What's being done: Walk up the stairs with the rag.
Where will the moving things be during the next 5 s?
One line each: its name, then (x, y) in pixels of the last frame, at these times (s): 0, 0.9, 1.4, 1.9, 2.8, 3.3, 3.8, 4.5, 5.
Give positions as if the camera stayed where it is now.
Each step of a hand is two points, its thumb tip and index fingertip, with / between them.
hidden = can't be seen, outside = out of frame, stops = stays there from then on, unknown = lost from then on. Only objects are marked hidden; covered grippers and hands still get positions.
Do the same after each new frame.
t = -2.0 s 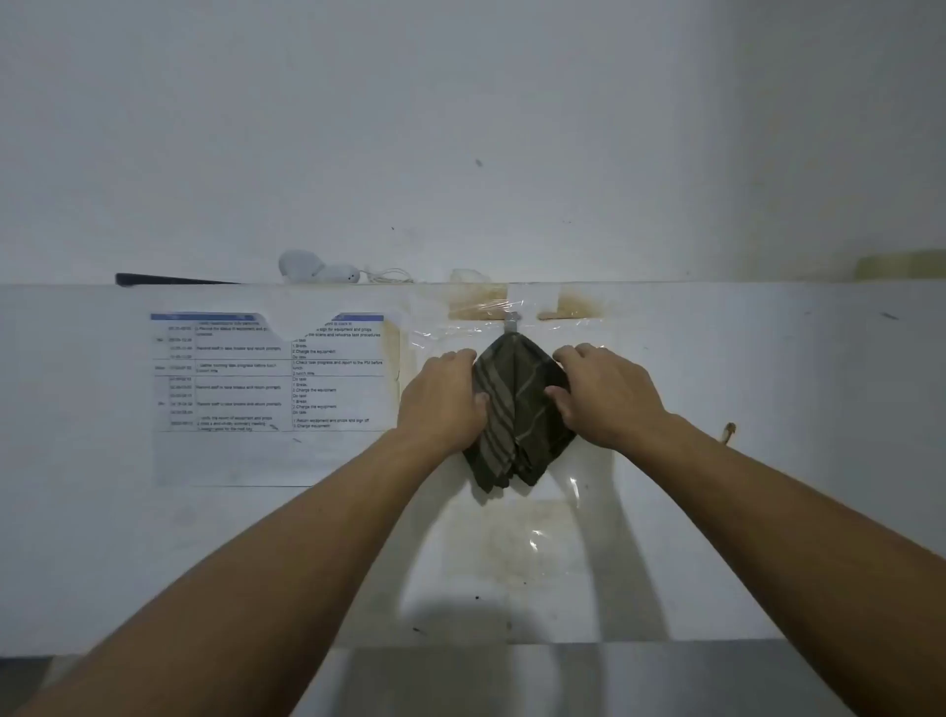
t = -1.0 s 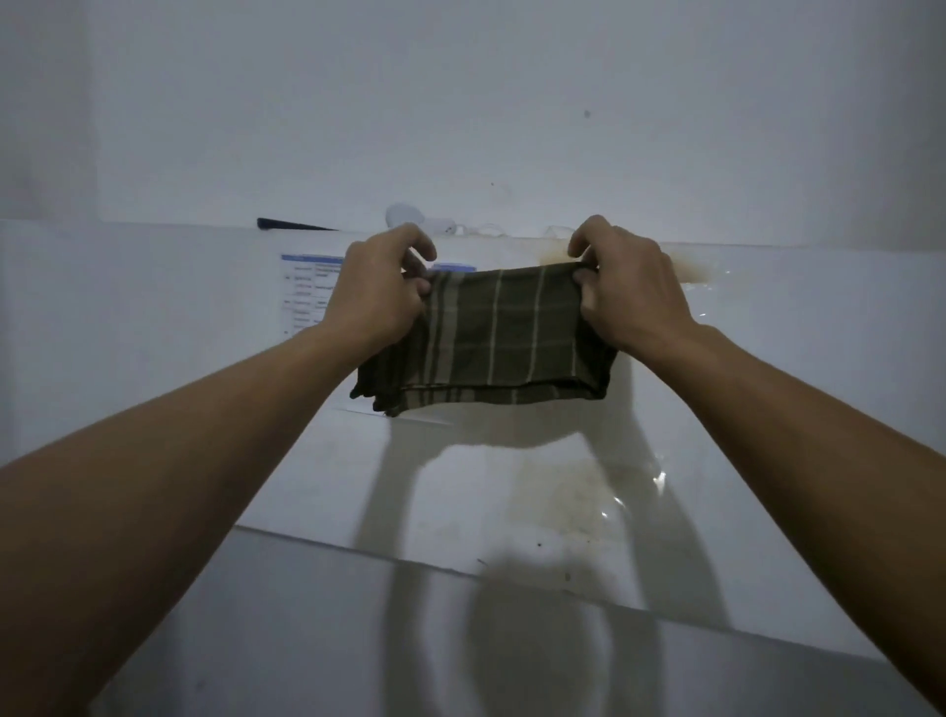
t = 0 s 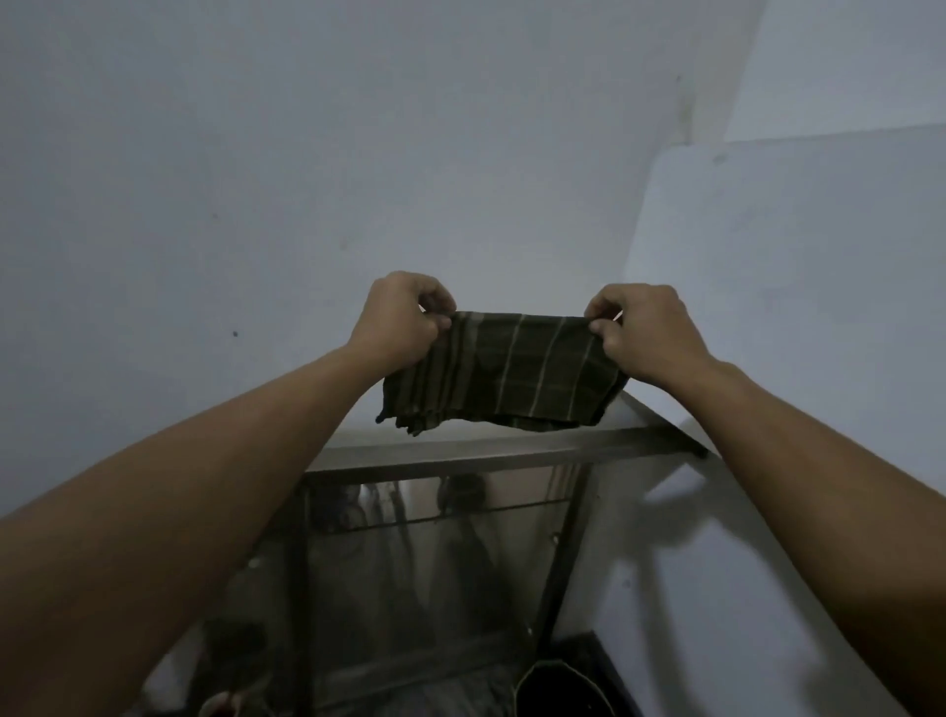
green plaid rag: (504, 370) outside hidden hidden hidden hidden hidden hidden hidden
left hand: (442, 319)/(453, 312) outside unknown
right hand: (597, 321)/(588, 316) (41, 387)/(26, 387) unknown

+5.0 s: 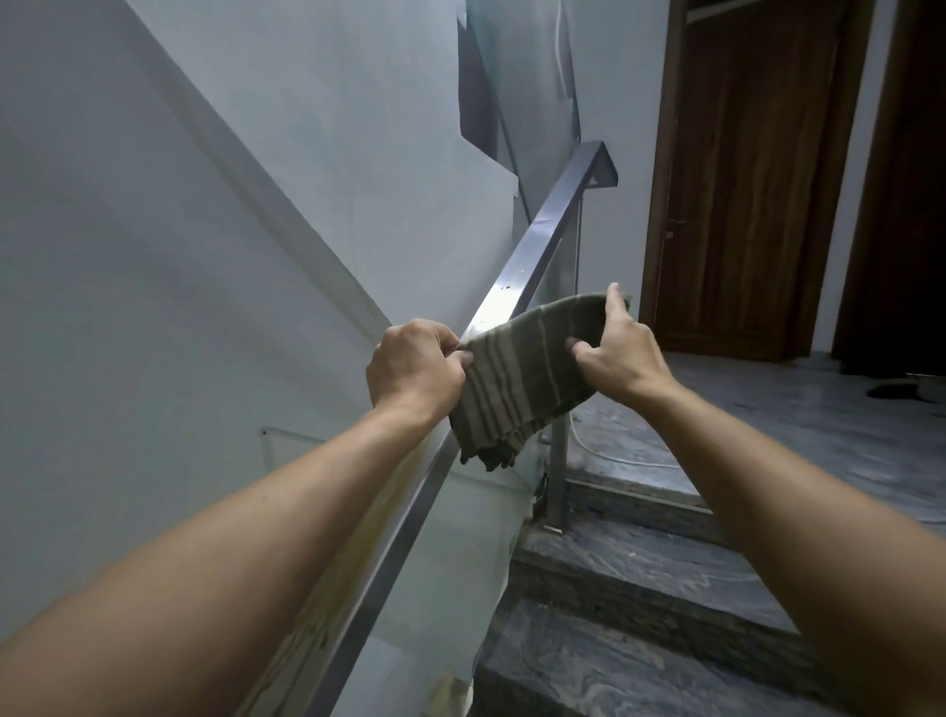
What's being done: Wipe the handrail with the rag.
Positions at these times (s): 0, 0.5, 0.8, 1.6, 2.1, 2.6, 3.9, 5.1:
green plaid rag: (526, 374) (547, 277) (534, 260) (534, 250) (529, 259) (515, 283) (440, 425) (353, 580)
left hand: (470, 344)/(465, 349) (513, 261)/(509, 261) (504, 246)/(497, 246) (541, 274)/(515, 243) (536, 283)/(509, 252) (522, 311)/(492, 276) (444, 484)/(401, 413) (363, 643)/(273, 597)
right hand: (571, 340)/(611, 282) (560, 253)/(592, 211) (543, 234)/(567, 193) (546, 241)/(535, 217) (543, 255)/(529, 226) (535, 290)/(509, 247) (471, 428)/(430, 375) (391, 570)/(343, 504)

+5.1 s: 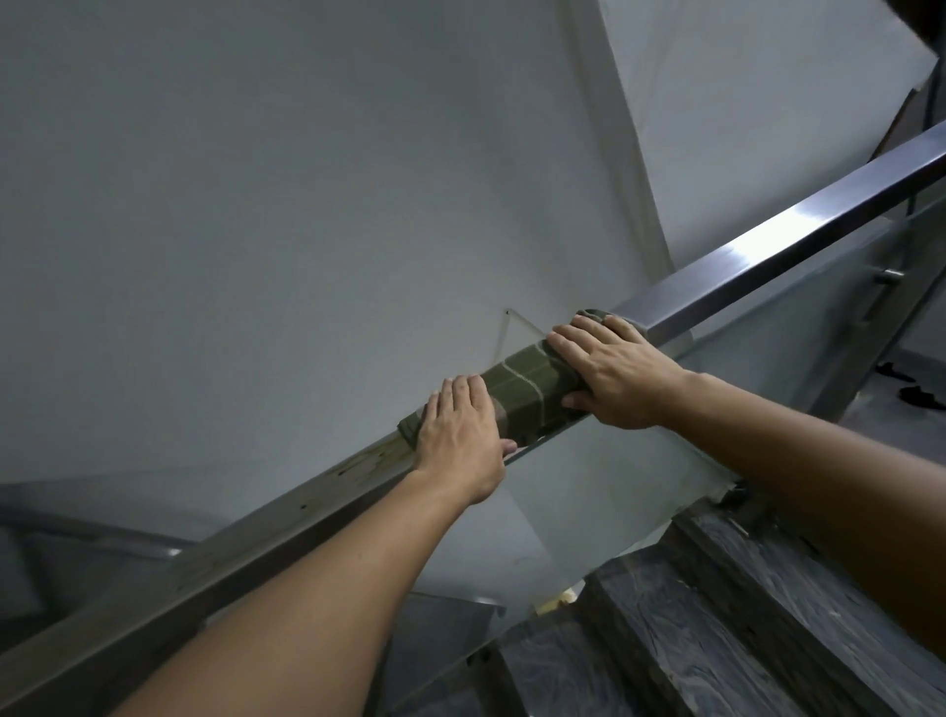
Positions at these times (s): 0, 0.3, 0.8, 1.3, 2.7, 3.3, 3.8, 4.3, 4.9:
green plaid rag: (528, 389) (465, 426) (328, 503) (170, 597) outside outside outside outside outside
left hand: (516, 434)/(473, 367) (458, 471)/(414, 400) (314, 554)/(277, 477) (148, 660)/(116, 574) outside outside outside outside outside
right hand: (558, 399)/(544, 332) (501, 438)/(489, 369) (356, 516)/(358, 441) (185, 615)/(209, 529) outside outside outside outside outside

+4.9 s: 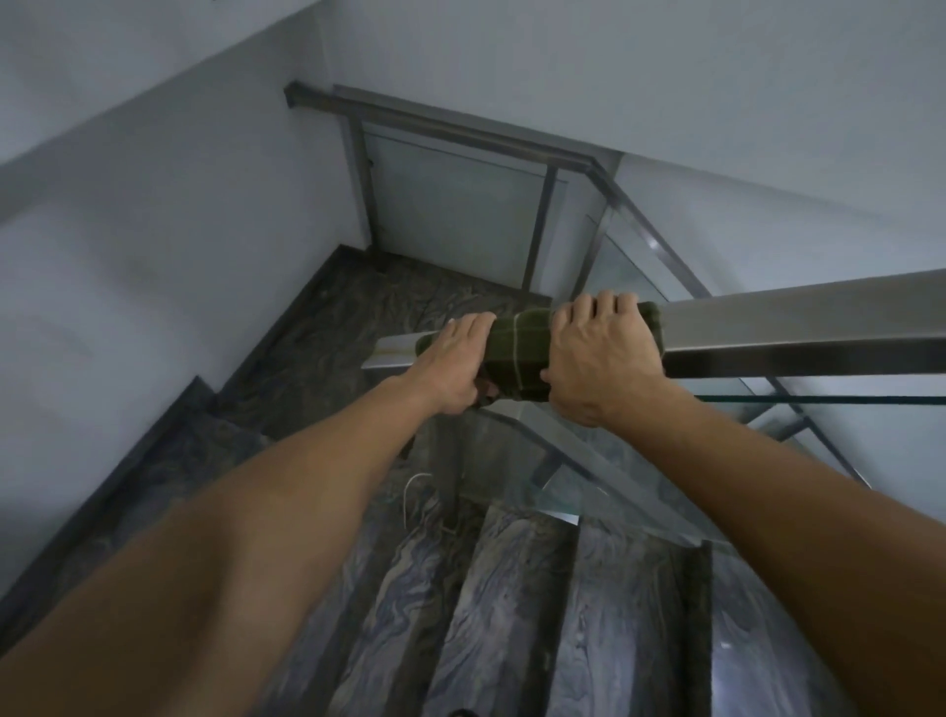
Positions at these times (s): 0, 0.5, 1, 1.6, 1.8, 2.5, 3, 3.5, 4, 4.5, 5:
green plaid rag: (526, 352) (453, 357) (393, 362) (389, 363) (388, 367) (386, 352) (400, 366) (401, 376) (399, 384) (394, 386) (385, 404)
left hand: (483, 390)/(493, 317) (425, 389)/(433, 327) (391, 384)/(393, 336) (387, 404)/(400, 355) (380, 409)/(400, 349) (357, 385)/(405, 354) (386, 388)/(425, 380) (391, 388)/(427, 388) (410, 376)/(427, 384) (397, 371)/(404, 382) (383, 380)/(394, 392)
right hand: (543, 366)/(575, 316) (448, 371)/(484, 332) (380, 373)/(411, 334) (365, 370)/(394, 316) (368, 373)/(399, 323) (371, 334)/(418, 322) (378, 335)/(425, 329) (392, 346)/(406, 357) (398, 369)/(368, 402) (400, 394)/(362, 402) (387, 409)/(383, 444)

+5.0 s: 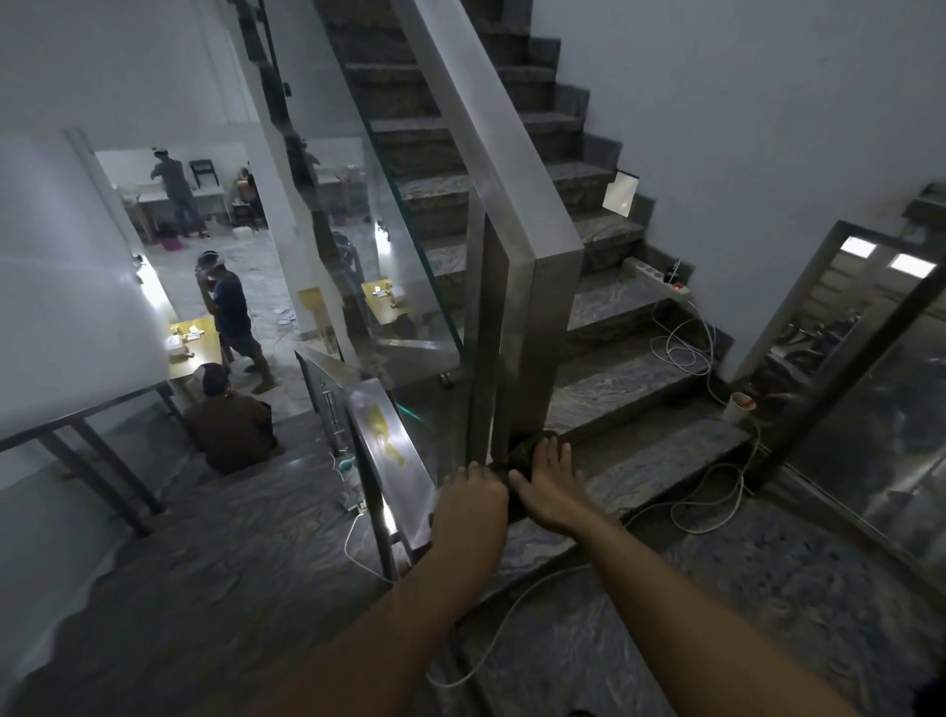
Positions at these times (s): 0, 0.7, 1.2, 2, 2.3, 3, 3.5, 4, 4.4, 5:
green plaid rag: (511, 476) (482, 507) (479, 504) (445, 487) (423, 481) (398, 439) (388, 427) (394, 468) (423, 531) (508, 639)
left hand: (495, 498)/(492, 469) (452, 527)/(437, 488) (452, 545)/(444, 504) (427, 470)/(400, 430) (414, 455)/(402, 414) (390, 417)/(395, 386) (379, 404)/(369, 380) (370, 448)/(358, 422) (387, 522)/(395, 509) (489, 622)/(484, 621)
right hand: (513, 468)/(544, 438) (503, 502)/(508, 455) (497, 504)/(507, 455) (454, 535)/(467, 472) (421, 532)/(440, 491) (380, 496)/(396, 441) (375, 478)/(388, 427) (387, 521)/(383, 470) (427, 629)/(406, 586) (556, 625)/(537, 624)

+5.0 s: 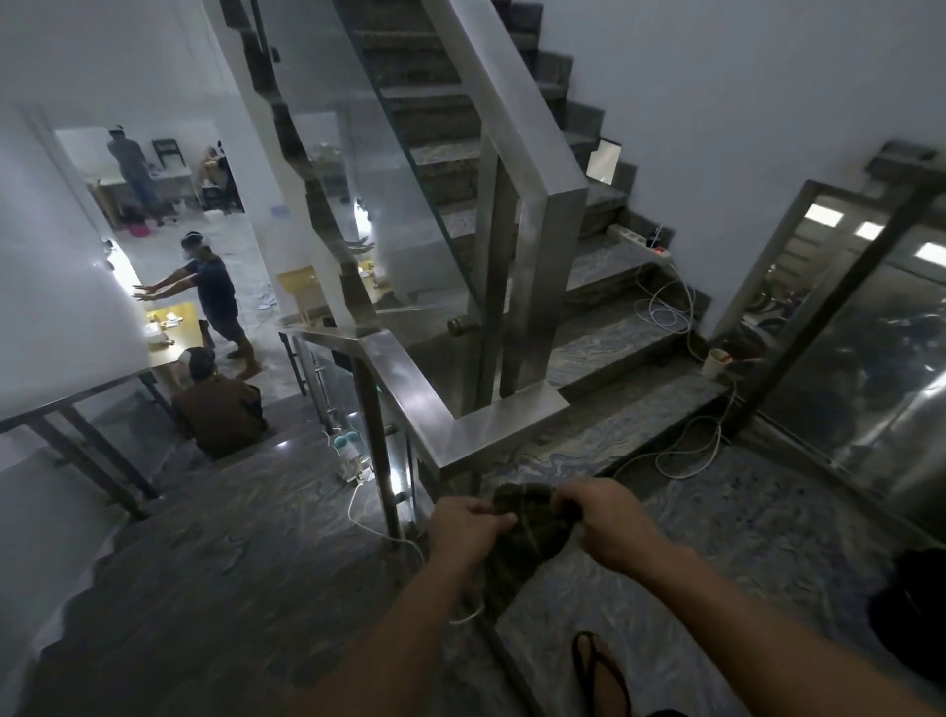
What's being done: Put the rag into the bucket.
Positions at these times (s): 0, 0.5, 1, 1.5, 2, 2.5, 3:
green plaid rag: (529, 529) (694, 432) (844, 349) outside outside outside outside
left hand: (512, 518)/(509, 517) (703, 481)/(650, 427) (857, 407)/(806, 367) (888, 304)/(907, 304) outside outside outside
right hand: (570, 515)/(554, 515) (748, 400)/(718, 378) (877, 321)/(855, 310) outside outside outside outside

